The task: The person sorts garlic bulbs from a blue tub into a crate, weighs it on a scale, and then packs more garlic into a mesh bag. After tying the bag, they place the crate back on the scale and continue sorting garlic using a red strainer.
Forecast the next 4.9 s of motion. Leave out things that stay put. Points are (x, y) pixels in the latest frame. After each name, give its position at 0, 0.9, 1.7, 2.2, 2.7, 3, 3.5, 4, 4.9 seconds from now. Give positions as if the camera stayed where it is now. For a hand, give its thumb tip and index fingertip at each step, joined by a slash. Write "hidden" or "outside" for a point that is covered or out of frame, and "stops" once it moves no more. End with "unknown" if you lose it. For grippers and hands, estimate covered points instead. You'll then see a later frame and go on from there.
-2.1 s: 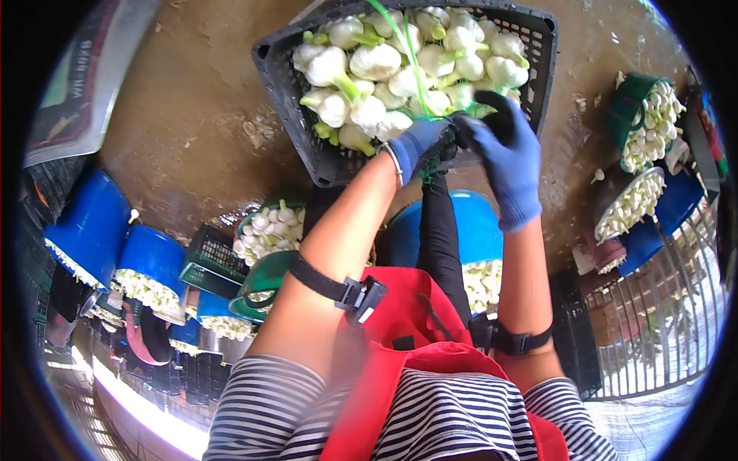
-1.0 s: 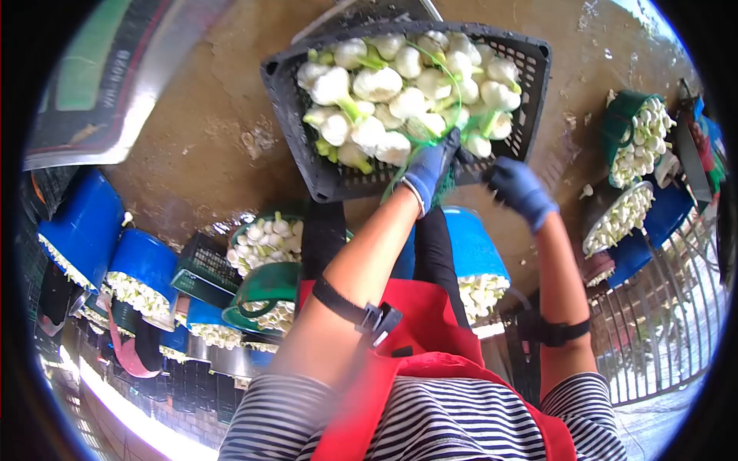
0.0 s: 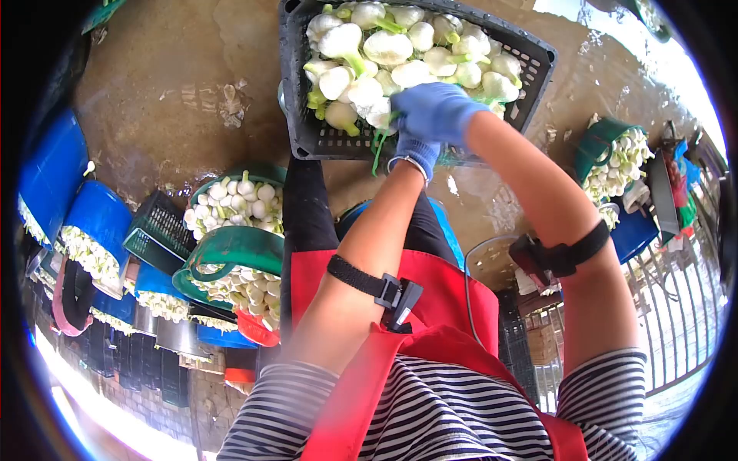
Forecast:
black plastic crate of garlic: (408, 76) (408, 76) (408, 76) (408, 76) (408, 76) (408, 76) (408, 76) (449, 86) hidden
green mesh bag of garlic: (429, 90) (459, 116) (433, 122) (424, 121) (432, 119) stops
left hand: (445, 119)/(440, 108) (458, 94)/(453, 85) (436, 103)/(434, 93) (433, 85)/(415, 71) (428, 87)/(427, 78) (424, 90)/(421, 80) (286, 70)/(264, 52) (304, 66)/(312, 64) unknown
right hand: (411, 112)/(407, 110) (532, 72)/(519, 64) (453, 101)/(448, 87) (441, 99)/(446, 91) (455, 91)/(459, 84) (465, 88)/(472, 82) (548, 122)/(548, 120) (560, 112)/(553, 108) (708, 301)/(709, 284)

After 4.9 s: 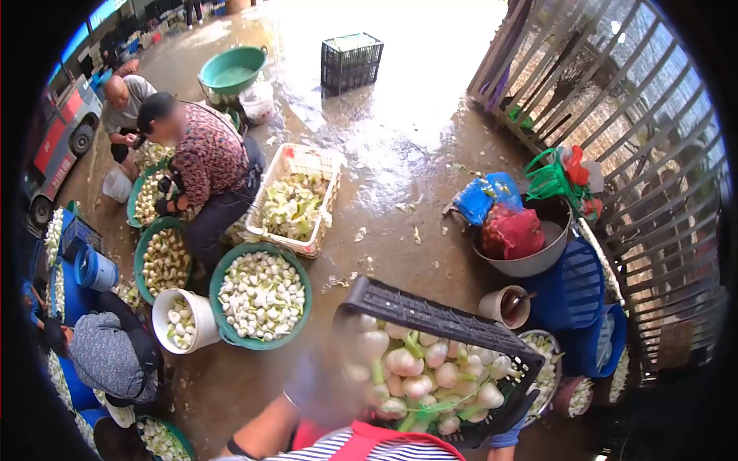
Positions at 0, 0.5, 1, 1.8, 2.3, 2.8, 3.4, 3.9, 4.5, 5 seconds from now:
black plastic crate of garlic: (436, 369) (458, 139) (398, 29) (357, 17) (351, 27) (351, 28) (342, 32) hidden hidden hidden
left hand: (335, 348)/(338, 355) (411, 86)/(410, 97) (360, 16)/(359, 20) (343, 14)/(339, 21) (335, 27)/(331, 32) (331, 24)/(328, 30) (401, 61)/(402, 68) (455, 94)/(455, 100) (474, 153)/(472, 157) (496, 264)/(493, 264)
right hand: (540, 391)/(528, 367) (534, 171)/(531, 173) (445, 35)/(448, 35) (387, 10)/(388, 12) (376, 18)/(379, 24) (373, 24)/(376, 28) (338, 13)/(341, 16) (351, 50)/(355, 51) (334, 121)/(334, 119) (331, 272)/(324, 269)

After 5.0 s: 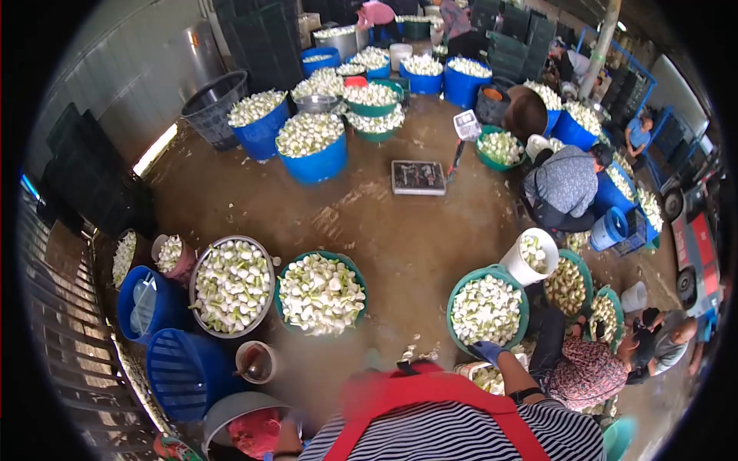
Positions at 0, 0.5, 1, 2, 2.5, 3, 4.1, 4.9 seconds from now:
red plastic strainer: (356, 82) (356, 82) (356, 82) (356, 82) (358, 81) (380, 58) (371, 91) (375, 86)
left hand: (304, 403)/(306, 403) (330, 232)/(328, 235) (329, 158)/(327, 162) (382, 79)/(379, 87) (367, 87)/(362, 88) (396, 59)/(398, 60) (385, 98)/(383, 104) (375, 89)/(374, 94)
right hand: (471, 346)/(474, 347) (474, 250)/(477, 260) (442, 131)/(445, 138) (445, 61)/(444, 62) (423, 67)/(424, 70) (390, 57)/(388, 61) (381, 90)/(381, 89) (385, 85)/(386, 89)

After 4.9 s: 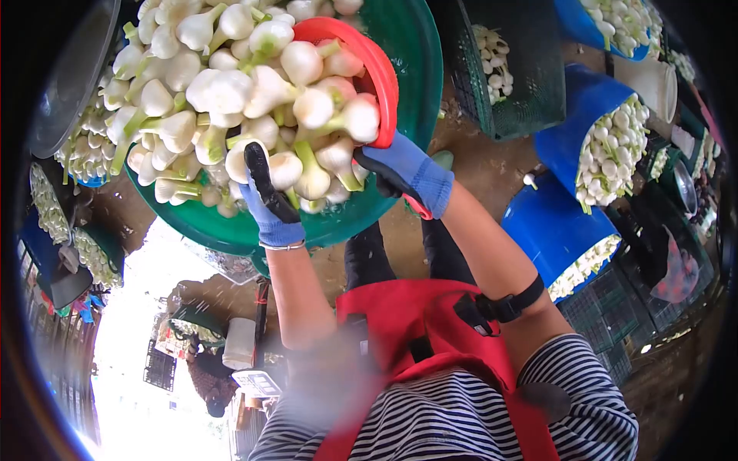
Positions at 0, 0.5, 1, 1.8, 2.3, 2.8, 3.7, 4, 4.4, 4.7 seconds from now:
red plastic strainer: (344, 83) (466, 148) (594, 100) (581, 132) (577, 180) (536, 229) (544, 211) (462, 187) (344, 32) (369, 42)
dark green plastic crate: (505, 63) (505, 63) (505, 63) (496, 66) (490, 106) (490, 187) (482, 186) stops
scoop of white garlic bulbs: (314, 115) (287, 165) (441, 73) (453, 177) (453, 177) (453, 177) (453, 177) hidden hidden hidden
left hand: (251, 154)/(252, 140) (418, 196)/(381, 146) (611, 103)/(594, 68) (523, 138)/(512, 119) (510, 185)/(504, 177) (495, 188)/(491, 180) (488, 205)/(484, 187) (313, 252)/(285, 235) (251, 190)/(283, 151) (244, 144)/(259, 121)
right hand: (356, 156)/(357, 143) (448, 238)/(419, 206) (587, 142)/(569, 132) (565, 166)/(576, 157) (544, 210)/(545, 209) (506, 257)/(512, 252) (536, 249)/(548, 231) (531, 216)/(573, 162) (390, 89)/(417, 21) (378, 92)/(418, 43)

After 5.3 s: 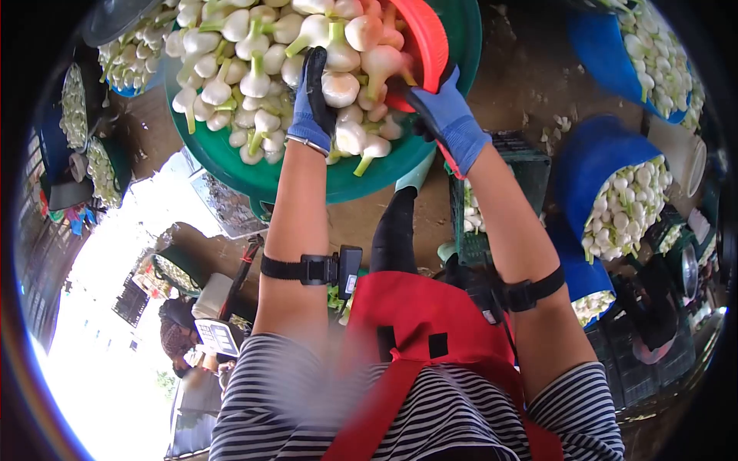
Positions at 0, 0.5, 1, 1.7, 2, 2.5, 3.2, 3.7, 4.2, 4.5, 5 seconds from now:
red plastic strainer: (413, 48) (455, 72) (537, 235) (538, 320) (532, 306) (528, 302) (541, 345) (542, 300) (539, 327) (538, 306) (533, 315)
scoop of white garlic bulbs: (363, 69) (468, 138) (532, 249) hidden hidden hidden hidden hidden hidden hidden hidden
scoop of white garlic bulbs: hidden hidden hidden hidden (552, 312) (552, 320) (567, 361) (561, 307) (575, 329) hidden hidden
left hand: (323, 62)/(321, 50) (478, 125)/(462, 84) (517, 228)/(510, 212) (586, 317)/(579, 304) (572, 283)/(567, 276) (563, 312)/(565, 303) (563, 355)/(573, 340) (534, 263)/(550, 245) (571, 340)/(579, 323) (564, 303)/(556, 294) (562, 300)/(555, 296)
right hand: (406, 92)/(449, 70) (488, 181)/(539, 144) (532, 288)/(563, 281) (536, 339)/(535, 341) (533, 324)/(530, 324) (531, 317)/(530, 314) (534, 359)/(534, 353) (537, 336)/(551, 340) (536, 345)/(540, 349) (536, 325)/(540, 327) (537, 334)/(536, 325)

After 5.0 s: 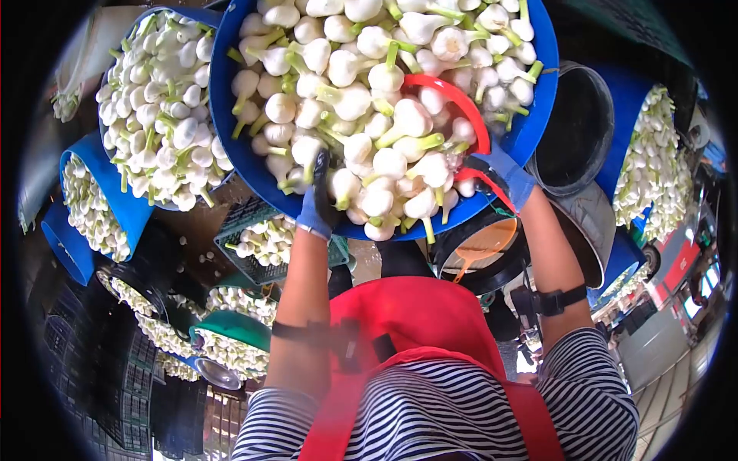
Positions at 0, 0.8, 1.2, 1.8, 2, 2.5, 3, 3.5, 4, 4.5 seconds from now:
red plastic strainer: (447, 129) (465, 119) (459, 229) (394, 212) (524, 104) (517, 93) stops
scoop of white garlic bulbs: (401, 156) (409, 148) (356, 280) (263, 287) hidden hidden hidden hidden hidden hidden
handful of white garlic bulbs: hidden hidden hidden hidden hidden (385, 170) (396, 170) (320, 282) (256, 264) hidden
left hand: (325, 156)/(341, 150) (361, 133)/(352, 103) (326, 294)/(307, 244) (259, 291)/(245, 275) (300, 274)/(271, 252) (344, 161)/(343, 132) (369, 178)/(366, 171) (281, 296)/(291, 254) (250, 270)/(235, 256) (261, 68)/(236, 33)
right hand: (461, 160)/(467, 127) (462, 195)/(468, 175) (420, 304)/(427, 286) (390, 302)/(425, 287) (534, 187)/(566, 152) (423, 173)/(424, 148) (400, 178)/(399, 173) (317, 292)/(319, 254) (261, 134)/(265, 88) (337, 186)/(328, 141)

